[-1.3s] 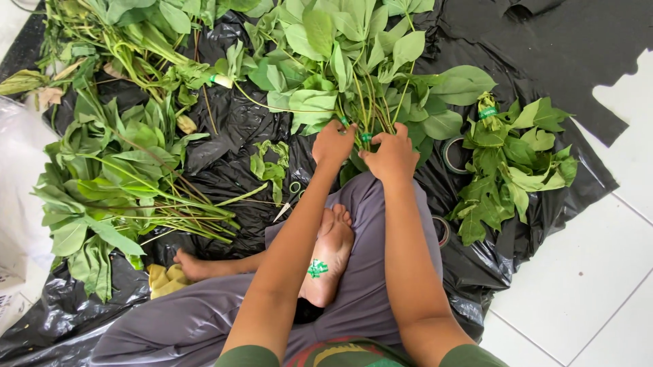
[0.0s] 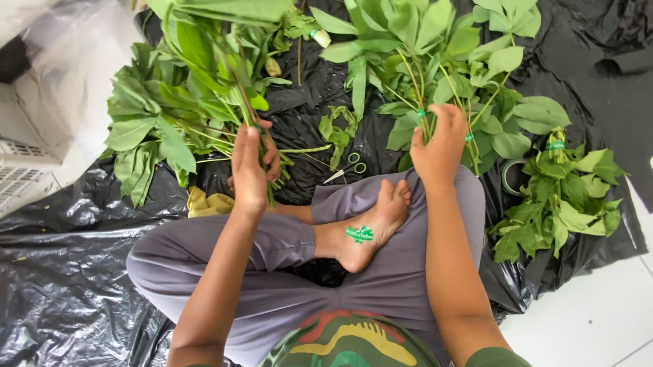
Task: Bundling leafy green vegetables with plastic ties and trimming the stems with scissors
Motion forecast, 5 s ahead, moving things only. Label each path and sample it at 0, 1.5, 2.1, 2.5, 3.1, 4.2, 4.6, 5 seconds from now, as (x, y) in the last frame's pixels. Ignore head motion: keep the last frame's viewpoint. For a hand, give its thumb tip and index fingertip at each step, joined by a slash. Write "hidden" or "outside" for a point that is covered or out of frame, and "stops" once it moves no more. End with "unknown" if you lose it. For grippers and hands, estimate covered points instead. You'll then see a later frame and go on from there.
bunch of cassava leaves: (225, 56) (207, 84) (229, 67) (240, 58) (239, 62) (237, 64) (233, 79) (230, 85)
scissors with black and green handles: (347, 169) (374, 134) (327, 155) (302, 174) (303, 172) (313, 172) (325, 161) (331, 156)
green plastic tie: hidden (263, 151) (267, 143) (268, 139) (270, 138) (268, 140) stops
left hand: (249, 130)/(267, 123) (266, 166)/(272, 145) (266, 151)/(274, 136) (259, 146)/(276, 134) (263, 147)/(278, 136) (263, 147)/(278, 137) (271, 147)/(279, 143) (261, 146)/(276, 145)
right hand: (420, 129)/(431, 105) (340, 151)/(347, 133) (297, 172)/(298, 164) (274, 178)/(279, 183) (275, 177)/(280, 181) (281, 180)/(287, 171) (291, 167)/(306, 162) (301, 166)/(311, 167)

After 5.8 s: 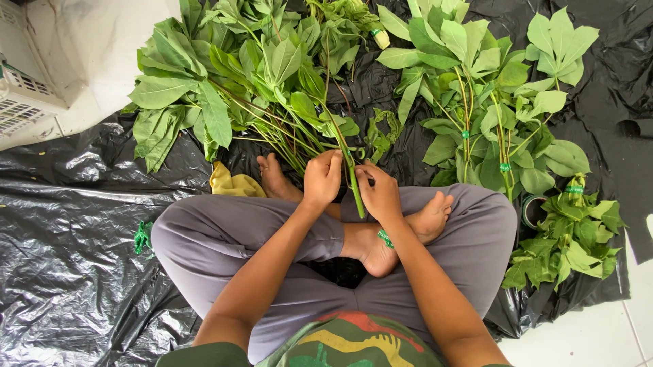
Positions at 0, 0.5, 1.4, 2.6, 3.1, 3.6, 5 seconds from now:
bunch of cassava leaves: (306, 92) (308, 91) (310, 73) (407, 105) (407, 105) (407, 105) (393, 93)
green plastic tie: hidden hidden hidden (397, 198) (406, 235) (406, 235) (401, 246)
left hand: (335, 148)/(339, 175) (338, 146)/(344, 157) (341, 162)/(341, 166) (401, 200)/(409, 195) (414, 242)/(417, 239) (407, 238)/(410, 239) (380, 176)/(385, 174)
right hand: (361, 169)/(355, 167) (348, 180)/(346, 184) (359, 177)/(353, 186) (408, 192)/(400, 189) (424, 245)/(426, 231) (420, 240)/(426, 236) (401, 165)/(398, 161)

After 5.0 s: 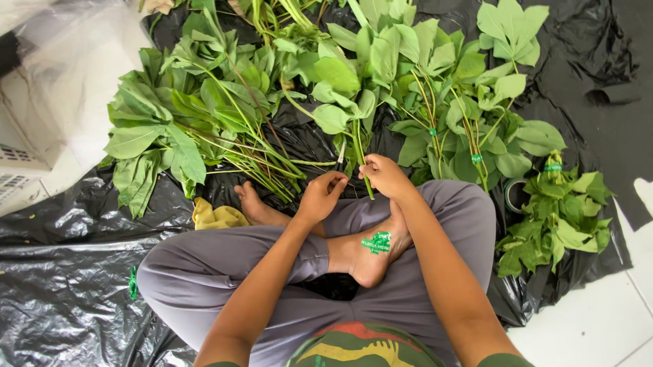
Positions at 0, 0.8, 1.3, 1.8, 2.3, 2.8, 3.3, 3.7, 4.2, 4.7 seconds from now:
bunch of cassava leaves: (343, 102) (216, 89) (202, 127) (202, 127) (202, 127) (202, 127) (202, 127) (202, 127) hidden hidden
bunch of cassava leaves: (480, 102) (480, 102) (480, 102) (480, 102) (486, 105) (526, 88) (547, 91) (362, 89) (223, 106) (233, 119)
green plastic tie: (476, 159) (476, 159) (476, 159) (476, 159) (485, 157) (528, 143) (535, 156) (408, 188) (293, 188) (294, 200)
left hand: (341, 182)/(346, 180) (250, 164)/(233, 156) (281, 178)/(274, 172) (401, 201)/(403, 197) (489, 194)/(476, 186) (478, 196)/(468, 185) (479, 165)/(485, 174) (412, 164)/(419, 145) (281, 165)/(284, 152) (278, 166)/(302, 168)
right hand: (362, 169)/(362, 165) (248, 164)/(241, 143) (297, 181)/(296, 169) (487, 178)/(496, 171) (493, 168)/(493, 169) (542, 160)/(524, 159) (547, 178)/(528, 166) (415, 213)/(413, 194) (338, 191)/(343, 178) (337, 182)/(351, 168)

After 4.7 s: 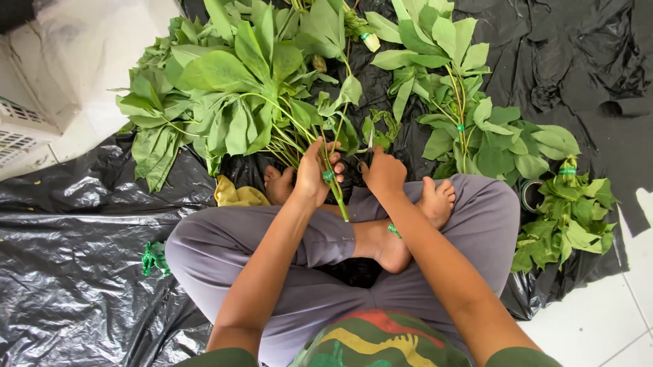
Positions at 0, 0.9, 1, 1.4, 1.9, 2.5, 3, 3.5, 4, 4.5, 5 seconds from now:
bunch of cassava leaves: (270, 92) (278, 58) (277, 61) (273, 66) (277, 71) (276, 70) (275, 72) (261, 106) (263, 140) (270, 129) (247, 139)
scissors with black and green handles: (369, 146) (364, 189) (352, 197) (337, 201) (336, 200) (332, 201) (361, 169) (378, 149) stops
green plastic tie: (328, 175) (324, 165) (322, 164) (311, 166) (313, 165) (312, 166) (320, 164) (348, 163) (359, 166) (357, 176) (358, 160)
left hand: (318, 139)/(339, 144) (304, 130)/(326, 111) (299, 130)/(325, 111) (286, 130)/(315, 112) (288, 130)/(317, 111) (284, 133)/(313, 112) (293, 130)/(313, 110) (330, 143)/(333, 121) (347, 153)/(348, 142) (351, 157)/(353, 148) (347, 151)/(339, 142)
right hand: (365, 164)/(379, 152) (356, 210)/(350, 196) (345, 222)/(344, 207) (336, 213)/(333, 213) (337, 210)/(336, 211) (324, 219)/(329, 207) (349, 189)/(362, 184) (388, 166)/(382, 161) (353, 174)/(356, 159) (365, 178)/(363, 175) (355, 189)/(349, 169)

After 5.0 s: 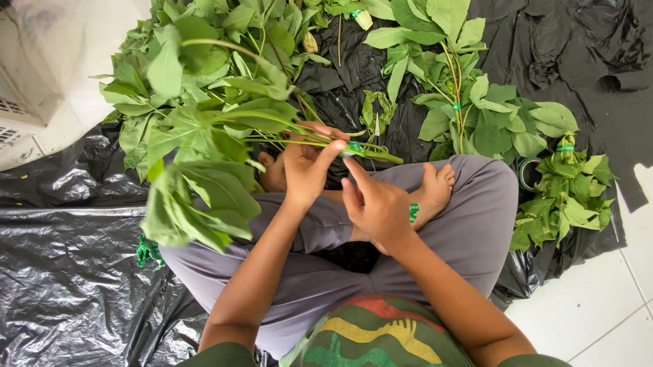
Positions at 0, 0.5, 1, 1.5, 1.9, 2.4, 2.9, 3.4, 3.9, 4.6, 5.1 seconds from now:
bunch of cassava leaves: (235, 127) (236, 91) (265, 107) (259, 104) (225, 114) (321, 112) (370, 123) (366, 120) (270, 94) (188, 64) (196, 89)
green plastic tie: (353, 149) (321, 165) (342, 174) (348, 162) (356, 176) (415, 206) (419, 204) (408, 218) stops
left hand: (341, 140)/(332, 131) (294, 129)/(301, 134) (318, 141)/(326, 140) (331, 145)/(324, 140) (322, 129)/(316, 126) (380, 170)/(382, 151) (414, 205)/(410, 179) (414, 196)/(409, 175) (330, 142)/(341, 129) (250, 135)/(241, 154) (342, 202)/(340, 187)
right hand: (349, 180)/(343, 159) (362, 165)/(385, 124) (349, 168)/(324, 182) (354, 160)/(353, 163) (355, 176)/(360, 175) (417, 211)/(420, 214) (426, 210)/(434, 218) (440, 213)/(455, 212) (343, 198)/(344, 177) (271, 159)/(284, 130) (413, 158)/(414, 150)

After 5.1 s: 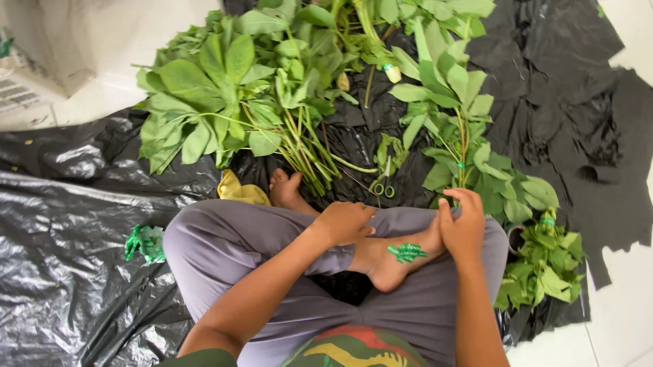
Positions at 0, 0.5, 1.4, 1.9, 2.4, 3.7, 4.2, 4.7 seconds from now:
bunch of cassava leaves: (449, 102) (449, 102) (437, 106) (354, 77) (318, 80) (361, 75) (365, 69) (365, 69)
scissors with black and green handles: (385, 179) (385, 179) (385, 179) (385, 179) (392, 181) (409, 184) (371, 224) (369, 222)
left hand: (371, 229)/(368, 216) (409, 242)/(413, 238) (453, 193)/(450, 197) (457, 151)/(463, 154) (395, 160)/(402, 163) (371, 171)/(385, 141) (370, 174)/(380, 137) (370, 175)/(380, 138)
right hand: (441, 201)/(443, 194) (448, 199)/(447, 193) (472, 172)/(467, 175) (446, 187)/(441, 183) (406, 198)/(408, 198) (409, 206)/(415, 190) (387, 248)/(379, 237) (381, 243)/(378, 235)

